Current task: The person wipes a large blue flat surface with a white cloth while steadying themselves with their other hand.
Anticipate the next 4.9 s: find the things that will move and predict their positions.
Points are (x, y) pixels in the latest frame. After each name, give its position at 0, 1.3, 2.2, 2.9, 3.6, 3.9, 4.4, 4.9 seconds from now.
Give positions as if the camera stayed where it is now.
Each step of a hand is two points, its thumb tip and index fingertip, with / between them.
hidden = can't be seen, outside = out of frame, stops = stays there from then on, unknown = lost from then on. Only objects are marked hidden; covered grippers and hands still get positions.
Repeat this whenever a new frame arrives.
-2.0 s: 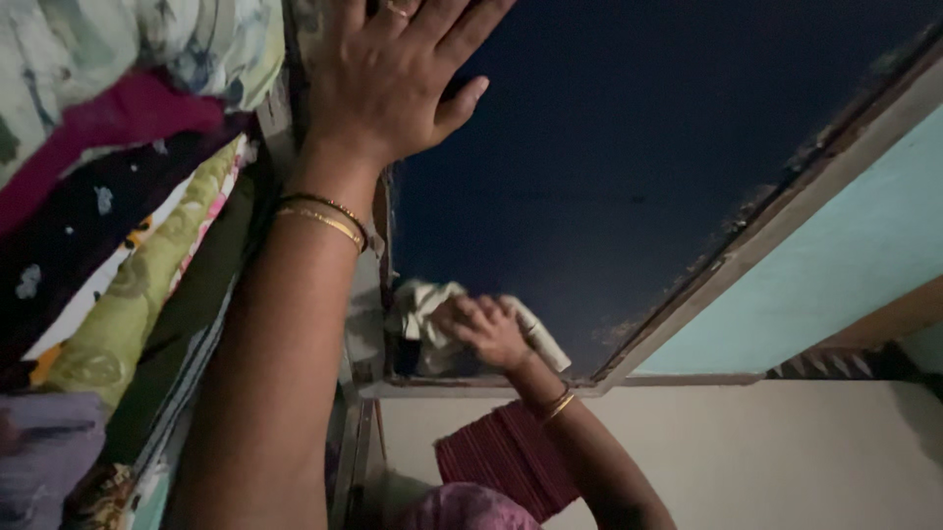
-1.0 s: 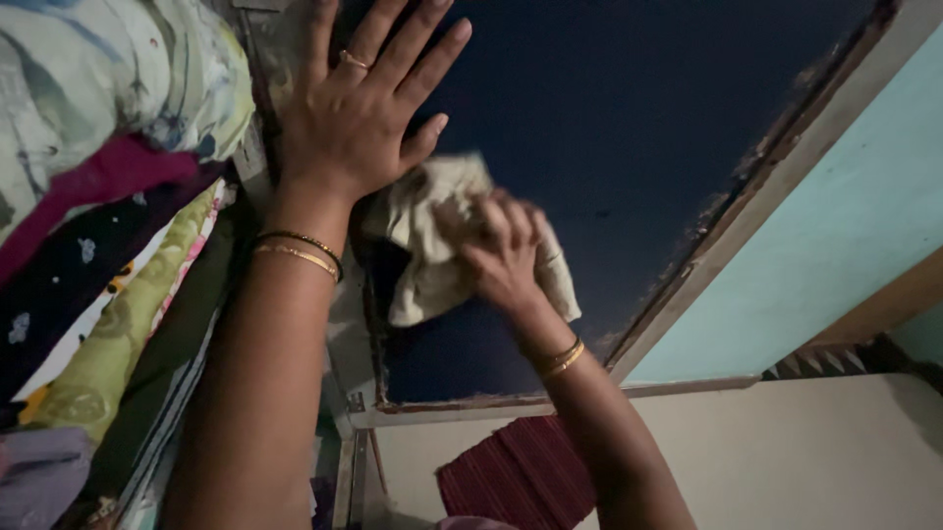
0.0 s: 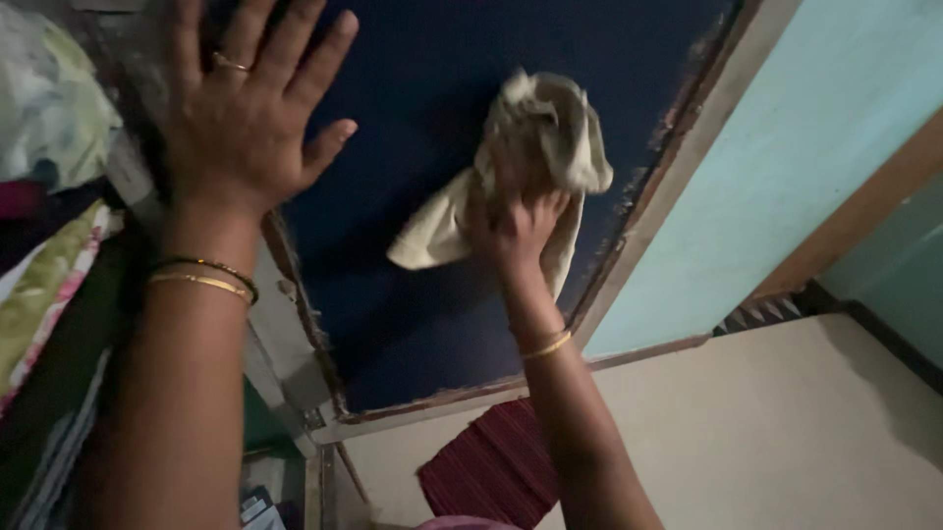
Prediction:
white cloth: (519, 177) (673, 179) (605, 301) (544, 324) (460, 368) (540, 347) (420, 409) (427, 420)
left hand: (359, 113)/(351, 12) (348, 102)/(349, 14) (496, 237)/(535, 184) (486, 245)/(527, 199) (488, 236)/(529, 197) (485, 228)/(520, 195) stops
right hand: (480, 184)/(500, 141) (627, 178)/(668, 158) (576, 298)/(612, 283) (506, 327)/(536, 298) (429, 389)/(431, 357) (510, 353)/(543, 327) (345, 438)/(331, 412) (357, 436)/(352, 414)

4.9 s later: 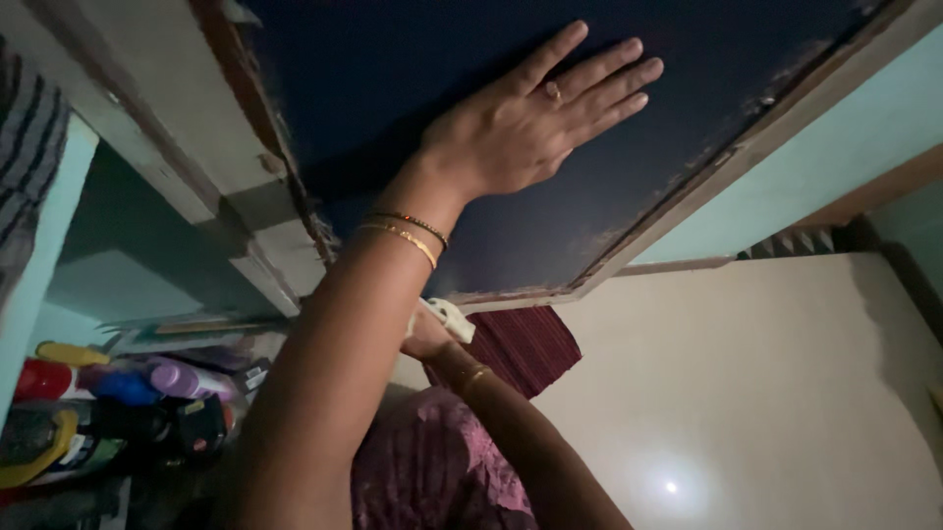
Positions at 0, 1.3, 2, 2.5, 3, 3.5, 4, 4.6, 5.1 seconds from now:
white cloth: (448, 319) (538, 312) (499, 335) (699, 255) (617, 258) (619, 251) (625, 254) (596, 280) (503, 312)
left hand: (584, 126)/(636, 94) (568, 122)/(622, 82) (568, 132)/(627, 80) (563, 120)/(622, 75) (554, 119)/(626, 69) (557, 122)/(630, 70) (561, 119)/(630, 71) (567, 123)/(629, 75) (564, 108)/(625, 76)
right hand: (379, 325)/(374, 303) (493, 325)/(518, 304) (535, 309)/(531, 307) (711, 276)/(709, 238) (642, 248)/(700, 265) (610, 260)/(639, 247) (624, 251)/(649, 240) (601, 277)/(625, 268) (502, 305)/(520, 292)

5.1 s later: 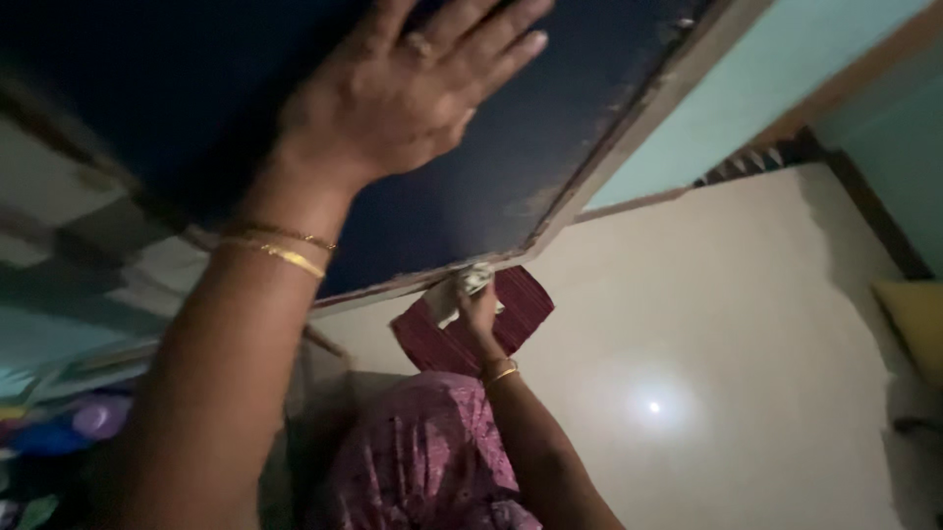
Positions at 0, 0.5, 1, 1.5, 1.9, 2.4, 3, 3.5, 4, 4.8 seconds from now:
white cloth: (460, 291) (428, 304) (394, 317) (535, 299) (534, 337) (490, 347) (560, 341) (673, 80) outside outside
left hand: (458, 76)/(517, 31) (461, 76)/(528, 42) (471, 76)/(527, 42) (479, 95)/(529, 41) (492, 292)/(511, 203) (419, 306)/(424, 308) (581, 299)/(582, 285) (360, 150)/(311, 72) (312, 180)/(243, 100) (301, 206)/(236, 132)
right hand: (458, 284)/(474, 268) (330, 323)/(334, 312) (394, 305)/(396, 299) (548, 285)/(554, 277) (543, 311)/(557, 294) (588, 342)/(591, 307) (525, 370)/(579, 293) (725, 62)/(793, 39) outside unknown

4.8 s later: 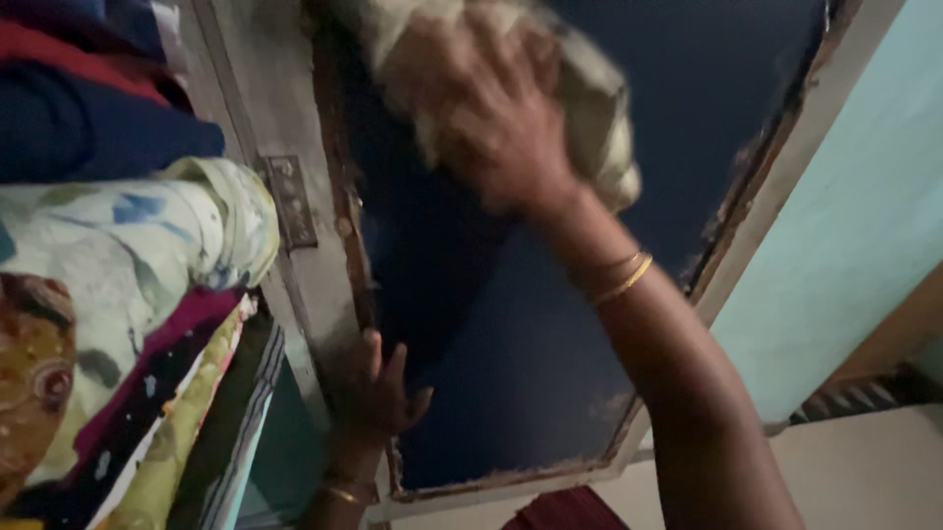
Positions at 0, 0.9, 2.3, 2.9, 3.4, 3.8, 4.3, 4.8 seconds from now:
white cloth: (516, 88) outside hidden outside outside outside outside outside
left hand: (428, 383)/(400, 337) (396, 311)/(341, 258) (400, 297)/(351, 242) (396, 286)/(352, 235) (386, 282)/(340, 229) (387, 282)/(337, 232) (396, 289)/(344, 237) (385, 300)/(332, 253)
right hand: (441, 120)/(417, 74) outside unknown

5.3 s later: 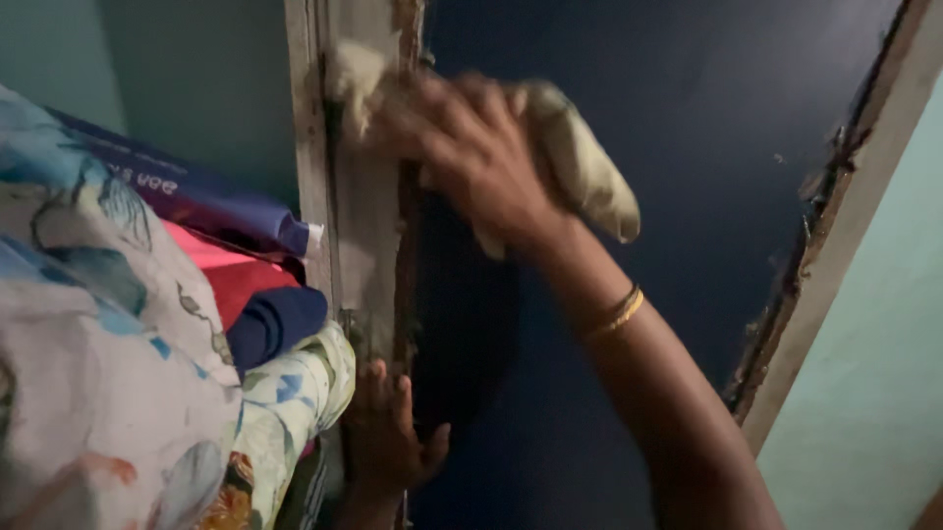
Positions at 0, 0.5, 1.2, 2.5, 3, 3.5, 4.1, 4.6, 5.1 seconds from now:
white cloth: (501, 144) (542, 164) (636, 158) (829, 170) (767, 258) (814, 271) (869, 286) (767, 326) (712, 217)
left hand: (446, 423)/(399, 374) (444, 421)/(398, 371) (457, 417)/(429, 366) (474, 389)/(463, 337) stops
right hand: (420, 155)/(372, 110) (475, 154)/(448, 128) (561, 140)/(550, 92) (738, 112)/(754, 83) (729, 253)/(770, 196) unknown

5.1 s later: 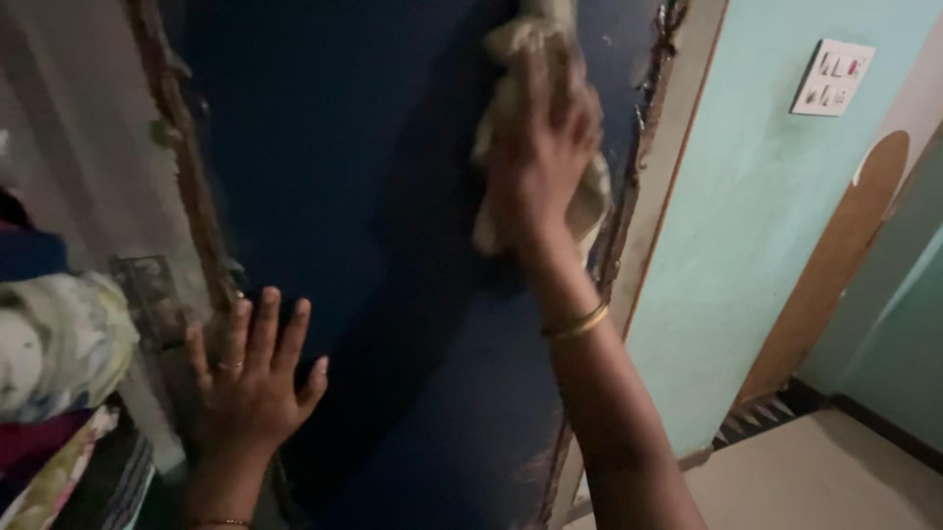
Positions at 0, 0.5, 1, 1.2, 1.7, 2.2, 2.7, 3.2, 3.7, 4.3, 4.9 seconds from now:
white cloth: (539, 140) (565, 121) (331, 106) (304, 118) (245, 174) (284, 287) (300, 290) (328, 333) (377, 356) (376, 325) (458, 181)
left hand: (323, 360)/(302, 301) (314, 366)/(293, 309) (313, 371)/(287, 315) (310, 376)/(274, 320) (277, 413)/(196, 371) (278, 425)/(190, 374) (280, 430)/(202, 379) (276, 434)/(198, 381) (280, 420)/(226, 345) (298, 371)/(263, 314) (305, 360)/(267, 305)
right hand: (509, 124)/(527, 62) (542, 103)/(565, 34) (263, 99)/(195, 27) (202, 121)/(93, 40) (171, 216)/(72, 157) (236, 324)/(186, 300) (268, 322)/(224, 300) (304, 349)/(276, 347) (354, 395)/(310, 391) (336, 349)/(330, 338) (412, 185)/(410, 146)

